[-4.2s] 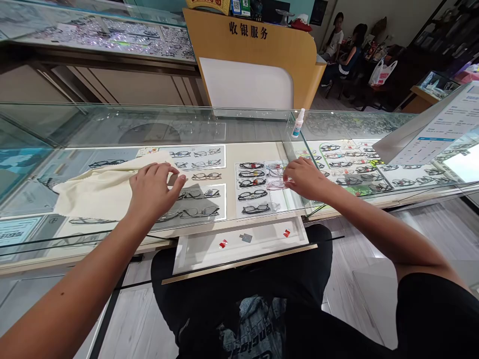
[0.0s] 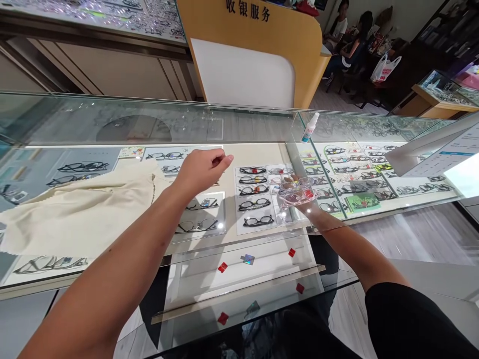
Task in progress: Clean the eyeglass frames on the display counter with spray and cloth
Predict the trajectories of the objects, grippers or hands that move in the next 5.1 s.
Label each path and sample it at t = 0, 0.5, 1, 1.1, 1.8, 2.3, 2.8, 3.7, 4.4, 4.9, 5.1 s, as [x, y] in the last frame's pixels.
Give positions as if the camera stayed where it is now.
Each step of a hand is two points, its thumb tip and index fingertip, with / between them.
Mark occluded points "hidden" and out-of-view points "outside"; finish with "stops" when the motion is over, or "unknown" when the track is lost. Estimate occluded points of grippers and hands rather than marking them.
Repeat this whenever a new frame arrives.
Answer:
clear pink eyeglass frames: [296, 193] [296, 193] [296, 193] [296, 193] [296, 193] [296, 193] [296, 193] [293, 185] [290, 175] stops
clear pink eyeglass frames: hidden hidden [282, 207] [269, 222] [288, 155] stops

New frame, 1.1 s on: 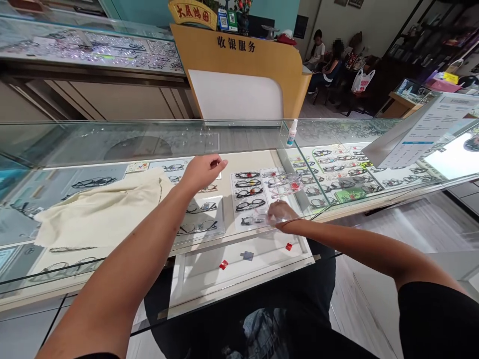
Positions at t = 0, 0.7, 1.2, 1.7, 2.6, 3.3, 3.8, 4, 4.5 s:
clear pink eyeglass frames: [284, 186] [284, 186] [284, 186] [284, 186] [280, 180] [278, 172] stops
clear pink eyeglass frames: [263, 217] [273, 154] stops
right hand: [266, 223]/[267, 222] [281, 161]/[281, 162] [277, 160]/[276, 159] [278, 159]/[276, 159] [286, 183]/[285, 184] [285, 174]/[284, 175] [285, 178]/[284, 179] [284, 177]/[283, 179] [285, 176]/[281, 173]

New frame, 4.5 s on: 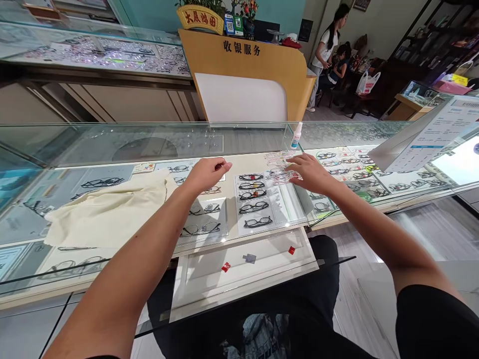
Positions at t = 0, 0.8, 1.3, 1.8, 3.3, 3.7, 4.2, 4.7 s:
clear eyeglass frame with red tag: hidden hidden hidden [275, 188] [276, 147] [279, 146] [277, 149] [277, 149]
left hand: [230, 165]/[220, 174] [298, 213]/[295, 217] unknown
right hand: [289, 179]/[285, 176] [330, 184]/[325, 180] [329, 183]/[325, 180] [329, 184]/[326, 181] [331, 184]/[326, 181] [331, 184]/[327, 181] [337, 182]/[332, 184] [261, 244]/[260, 246]

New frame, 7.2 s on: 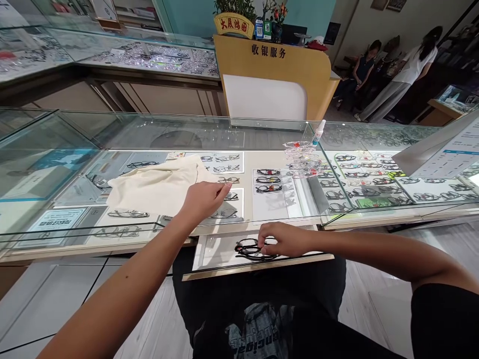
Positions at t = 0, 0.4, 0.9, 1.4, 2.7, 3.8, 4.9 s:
bunch of black eyeglass frames: [254, 249] [260, 175] [262, 170] [262, 172] [263, 171] stops
right hand: [260, 255]/[261, 254] [268, 180]/[267, 183] [267, 174]/[268, 177] [268, 174]/[268, 177] [267, 171]/[267, 172] [266, 170]/[266, 172] [249, 222]/[249, 224]

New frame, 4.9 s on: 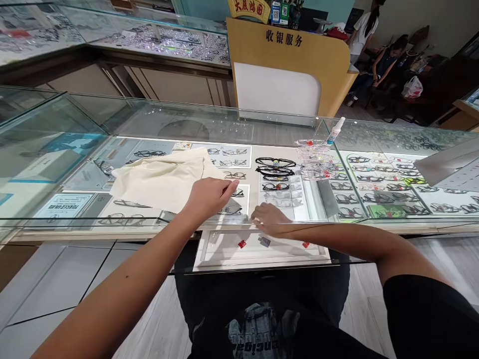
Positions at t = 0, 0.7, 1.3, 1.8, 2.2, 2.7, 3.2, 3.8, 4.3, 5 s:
bunch of black eyeglass frames with tags: [275, 184] [273, 184] [272, 183] [265, 211] [256, 247] [250, 230] [270, 147] stops
left hand: [237, 182]/[221, 197] [237, 181]/[221, 197] [236, 180]/[220, 196] [237, 180]/[220, 196] [232, 179]/[228, 188] [231, 179]/[230, 187] stops
right hand: [254, 220]/[254, 223] [274, 183]/[272, 185] [267, 185]/[267, 179] unknown

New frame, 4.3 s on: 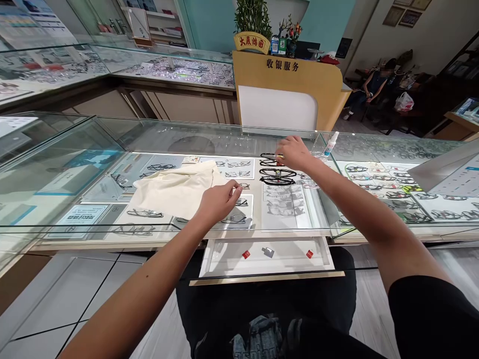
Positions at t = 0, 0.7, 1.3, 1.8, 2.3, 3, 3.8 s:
black eyeglass frame with red tag: hidden hidden hidden hidden [250, 189] [254, 172] [272, 151]
right hand: [275, 157]/[276, 158] [250, 249]/[250, 254] unknown

